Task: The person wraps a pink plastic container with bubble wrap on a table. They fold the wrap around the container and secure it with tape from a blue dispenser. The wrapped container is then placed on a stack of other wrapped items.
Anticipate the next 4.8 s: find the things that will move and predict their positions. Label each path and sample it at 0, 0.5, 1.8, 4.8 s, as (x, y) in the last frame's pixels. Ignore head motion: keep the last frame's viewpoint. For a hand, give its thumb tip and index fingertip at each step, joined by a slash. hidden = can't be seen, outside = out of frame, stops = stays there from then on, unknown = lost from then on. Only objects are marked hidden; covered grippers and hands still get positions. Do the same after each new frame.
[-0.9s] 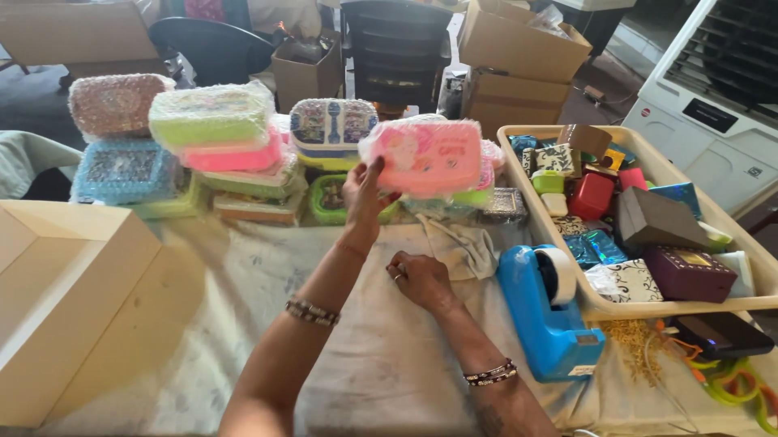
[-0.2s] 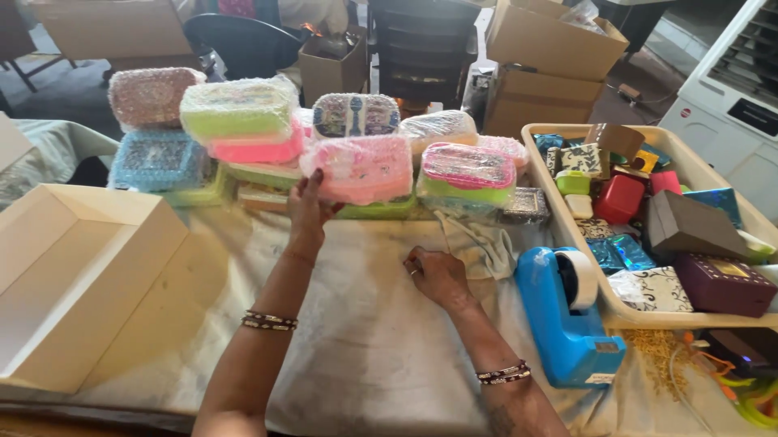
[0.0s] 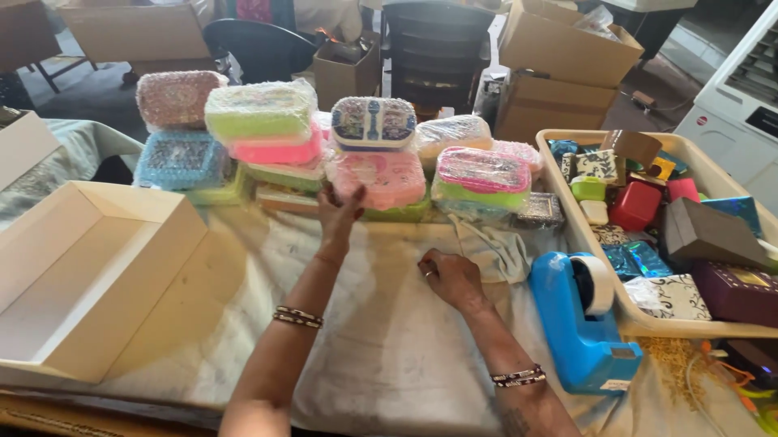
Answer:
left hand: (361, 187)/(340, 181) (368, 190)/(347, 195) (405, 284)/(396, 254) unknown

